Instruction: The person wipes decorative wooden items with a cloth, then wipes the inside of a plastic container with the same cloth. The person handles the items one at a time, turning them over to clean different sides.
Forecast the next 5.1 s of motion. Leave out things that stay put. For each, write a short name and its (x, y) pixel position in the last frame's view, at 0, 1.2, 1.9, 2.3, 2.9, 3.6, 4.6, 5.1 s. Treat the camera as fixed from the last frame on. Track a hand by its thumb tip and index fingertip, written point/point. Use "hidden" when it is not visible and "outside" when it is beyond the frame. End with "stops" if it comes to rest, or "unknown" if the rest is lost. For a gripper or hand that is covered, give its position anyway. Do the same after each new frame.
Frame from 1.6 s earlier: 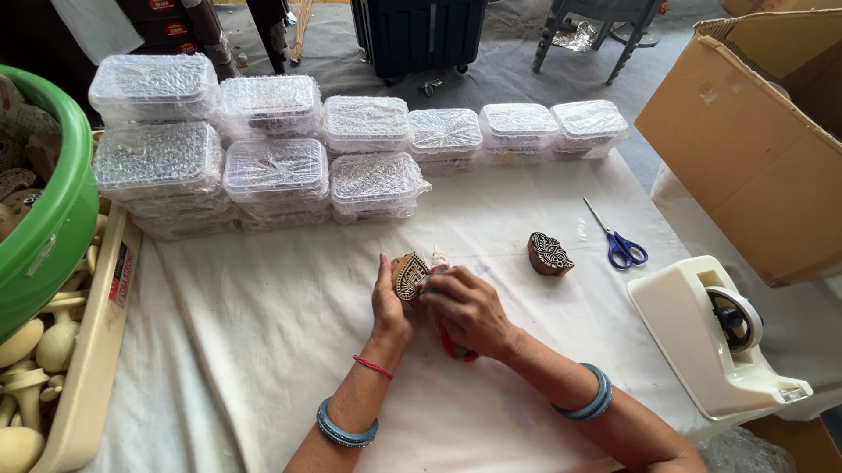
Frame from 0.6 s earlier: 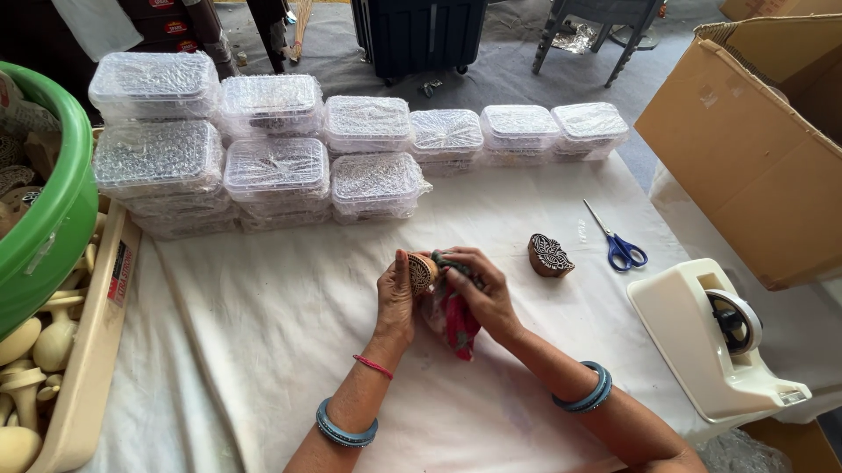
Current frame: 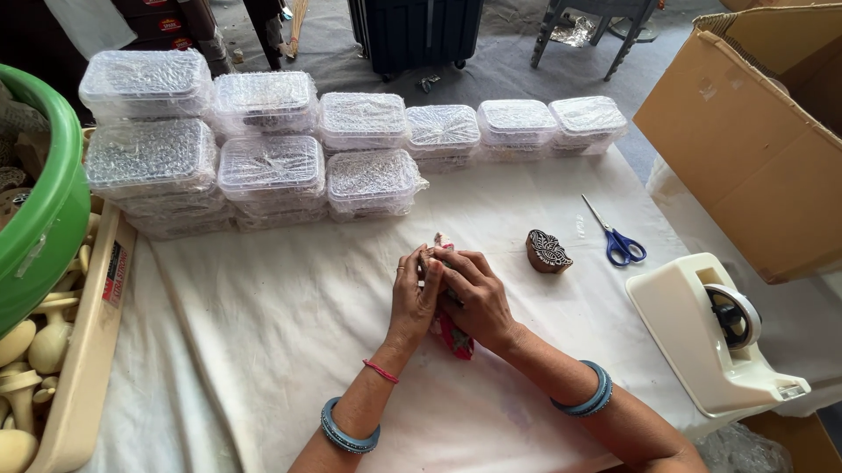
heart-shaped carved wooden block: (424, 269) (426, 273) (413, 275) (412, 270) (412, 265) (421, 257) (431, 255) (428, 253)
red and green floral cloth: (453, 322) (450, 310) (454, 300) (449, 313) stops
left hand: (434, 263)/(427, 245) (407, 254)/(442, 253) (380, 249)/(416, 253) (382, 247)/(414, 248) (378, 249)/(411, 239) (421, 259)/(422, 249) (422, 258)/(426, 245) (421, 254)/(422, 236)
right hand: (438, 290)/(432, 259) (455, 284)/(440, 267) (459, 269)/(453, 257) (444, 284)/(438, 270) (430, 299)/(430, 271) (438, 279)/(456, 275) (436, 280)/(455, 249) (443, 277)/(457, 280)

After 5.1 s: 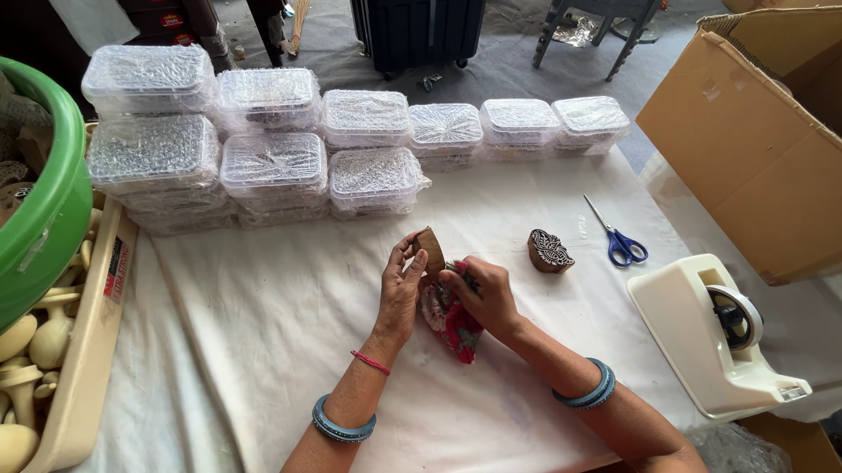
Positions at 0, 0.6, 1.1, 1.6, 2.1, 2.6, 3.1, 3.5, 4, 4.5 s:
heart-shaped carved wooden block: (429, 251) (416, 256) (428, 268) (430, 268) (424, 265) (420, 269) (411, 265) (420, 269) (427, 271) (429, 268)
left hand: (423, 253)/(423, 234) (409, 254)/(413, 238) (405, 252)/(446, 254) (409, 254)/(447, 253) (402, 252)/(439, 251) (398, 252)/(434, 254) (387, 251)/(424, 249) (394, 253)/(432, 252) (405, 254)/(445, 253) (406, 253)/(445, 250)
right hand: (444, 276)/(457, 278) (441, 295)/(423, 278) (453, 286)/(444, 273) (442, 291)/(437, 277) (433, 303)/(427, 288) (446, 283)/(438, 263) (428, 302)/(423, 281) (453, 276)/(446, 251) (453, 279)/(443, 252) (444, 291)/(431, 272)

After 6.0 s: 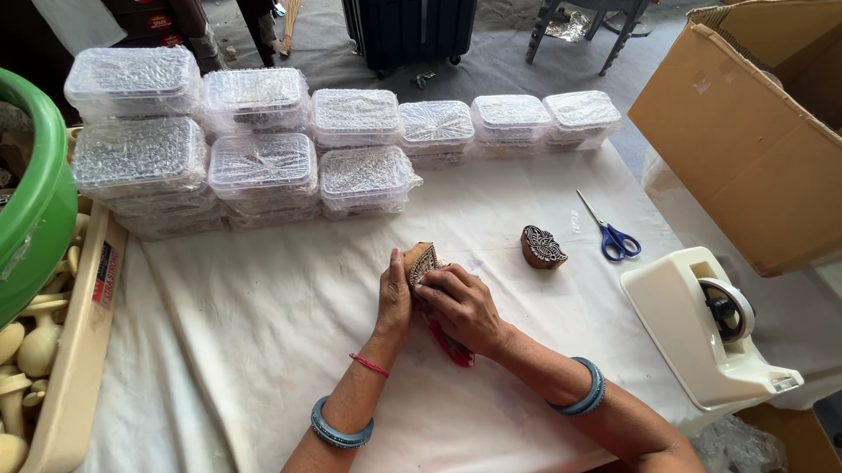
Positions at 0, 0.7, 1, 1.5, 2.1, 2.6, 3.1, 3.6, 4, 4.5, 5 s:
heart-shaped carved wooden block: (420, 263) (424, 268) (416, 262) (416, 269) (422, 250) (410, 255) (417, 260) (392, 251) (440, 271) (514, 249) (509, 262)
red and green floral cloth: (447, 332) (451, 324) (454, 302) (440, 333) (441, 311) (460, 278) (445, 309) (438, 345) (454, 349) (469, 350) (439, 338)
left hand: (392, 251)/(428, 246) (401, 250)/(439, 254) (378, 247)/(421, 255) (387, 252)/(410, 264) (405, 255)/(411, 236) (417, 265)/(391, 229) (420, 256)/(407, 247) (386, 243)/(383, 232) (432, 262)/(421, 235) (446, 365)/(458, 310) (422, 365)/(400, 291)
right hand: (425, 307)/(418, 287) (442, 277)/(437, 269) (463, 254)/(460, 245) (422, 285)/(433, 248) (435, 270)/(445, 248) (484, 237)/(489, 235) (437, 277)/(443, 247) (430, 330)/(425, 305) (444, 292)/(445, 244) (512, 279)/(523, 245) (448, 340)/(433, 305)

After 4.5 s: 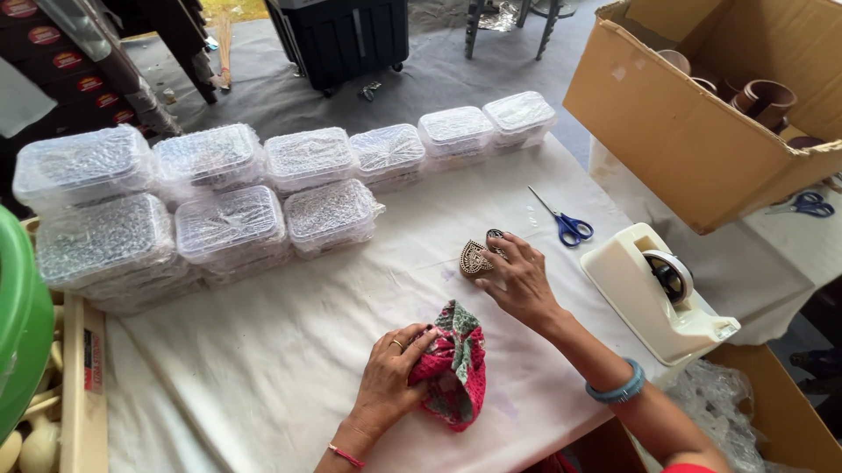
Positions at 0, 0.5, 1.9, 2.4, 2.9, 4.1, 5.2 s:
red and green floral cloth: (449, 367) (420, 359) (383, 326) (383, 326) (383, 326) (399, 320) (386, 335)
left hand: (430, 384)/(432, 330) (407, 390)/(372, 325) unknown
right hand: (479, 288)/(483, 254) (429, 359)/(409, 328) (408, 351)/(394, 327) (409, 352)/(395, 329) (406, 352)/(393, 329) (415, 311)/(409, 293) (395, 342)/(396, 333)

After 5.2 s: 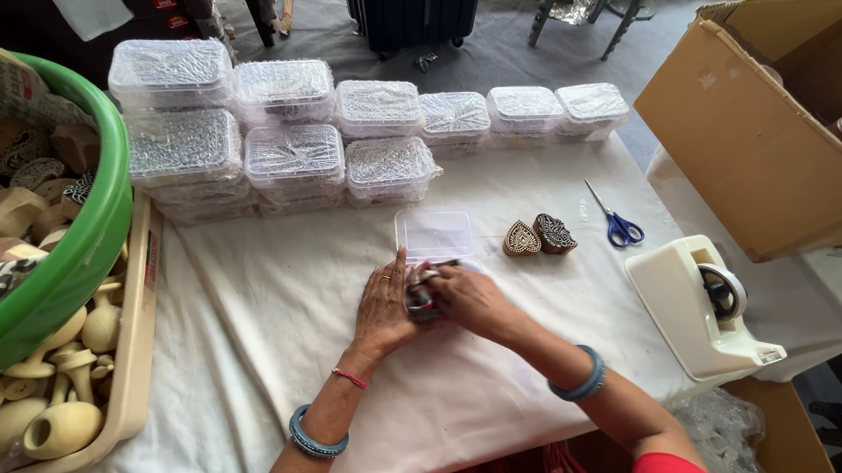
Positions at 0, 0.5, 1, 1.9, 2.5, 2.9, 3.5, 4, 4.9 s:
red and green floral cloth: (424, 292) (421, 295) (464, 243) (422, 240) (457, 230) (469, 235) (435, 290) (469, 274) (454, 266)
clear plastic container with hinged lid: (437, 267) (443, 267) (452, 282) (450, 281) (452, 280) (450, 277) (445, 264) (449, 259) (448, 253)
left hand: (445, 328)/(401, 245) (440, 329)/(408, 246) (448, 342)/(424, 264) (447, 338)/(418, 267) (453, 342)/(425, 266) (450, 338)/(421, 266) (440, 331)/(421, 252) (454, 326)/(442, 265) (432, 308)/(439, 267)
right hand: (431, 300)/(433, 291) (433, 307)/(418, 286) (468, 249)/(472, 241) (421, 253)/(420, 245) (445, 246)/(450, 235) (476, 249)/(481, 246) (432, 317)/(432, 304) (457, 293)/(468, 272) (453, 281)/(451, 265)

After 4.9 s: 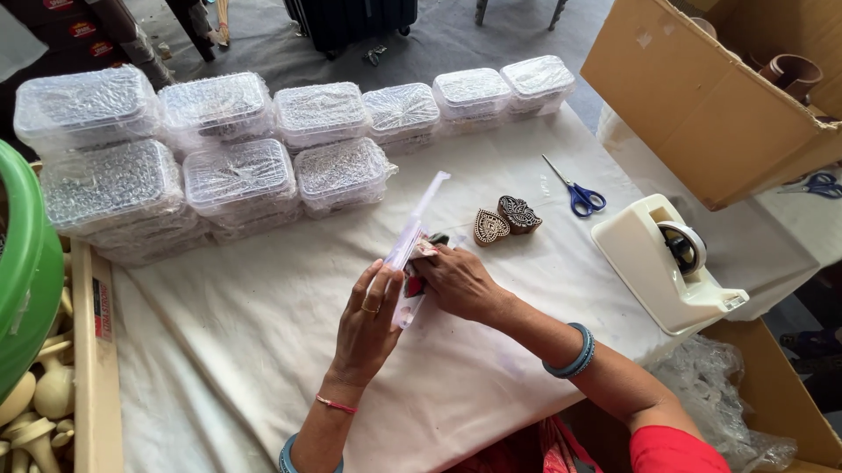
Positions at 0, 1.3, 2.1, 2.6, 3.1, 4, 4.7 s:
red and green floral cloth: (421, 263) (413, 281) (405, 323) (468, 264) (457, 283) (463, 280) (459, 269)
clear plastic container with hinged lid: (410, 252) (395, 247) (406, 250) (387, 247) (455, 267) (376, 236) (385, 267)
left hand: (404, 309)/(402, 268) (405, 311)/(379, 263) (383, 306)/(378, 265) (425, 312)/(340, 255) (451, 345)/(403, 265) (421, 310)/(356, 260) (378, 274)/(378, 245)
right hand: (422, 278)/(417, 263) (410, 288)/(402, 256) (408, 309)/(406, 302) (487, 245)/(472, 236) (454, 269)/(433, 253) (467, 263)/(454, 236) (478, 238)/(456, 232)

